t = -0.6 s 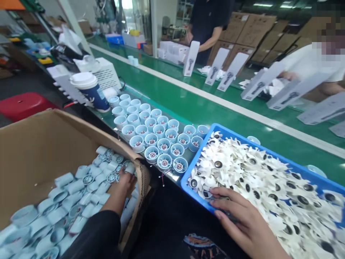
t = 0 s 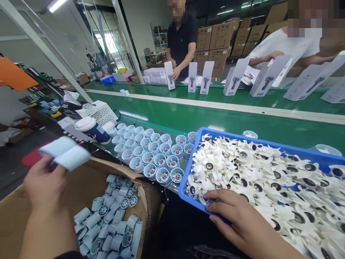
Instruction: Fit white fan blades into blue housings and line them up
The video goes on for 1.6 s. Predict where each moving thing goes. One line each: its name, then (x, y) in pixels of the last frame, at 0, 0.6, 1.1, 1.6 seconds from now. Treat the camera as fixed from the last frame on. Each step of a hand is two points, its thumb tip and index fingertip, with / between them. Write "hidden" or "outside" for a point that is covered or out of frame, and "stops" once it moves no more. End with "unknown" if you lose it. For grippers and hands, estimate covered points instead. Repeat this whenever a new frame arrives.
light blue housing: hidden (172, 133) (163, 139) (163, 141)

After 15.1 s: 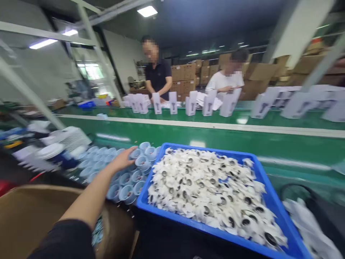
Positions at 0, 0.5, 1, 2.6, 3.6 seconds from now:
light blue housing: hidden hidden (219, 215) (178, 187) (181, 185)

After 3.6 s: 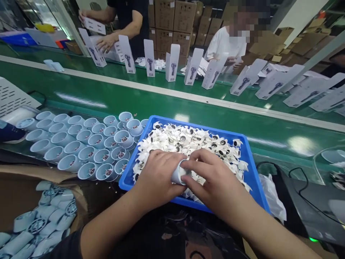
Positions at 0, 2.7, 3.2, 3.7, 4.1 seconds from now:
light blue housing: (181, 172) (207, 119) stops
light blue housing: (123, 139) (249, 197) (228, 183) (165, 150) (160, 152)
left hand: (184, 177)/(187, 163) (271, 216)/(260, 188) (231, 203)/(232, 162) (171, 159)/(164, 139) (167, 160)/(156, 137)

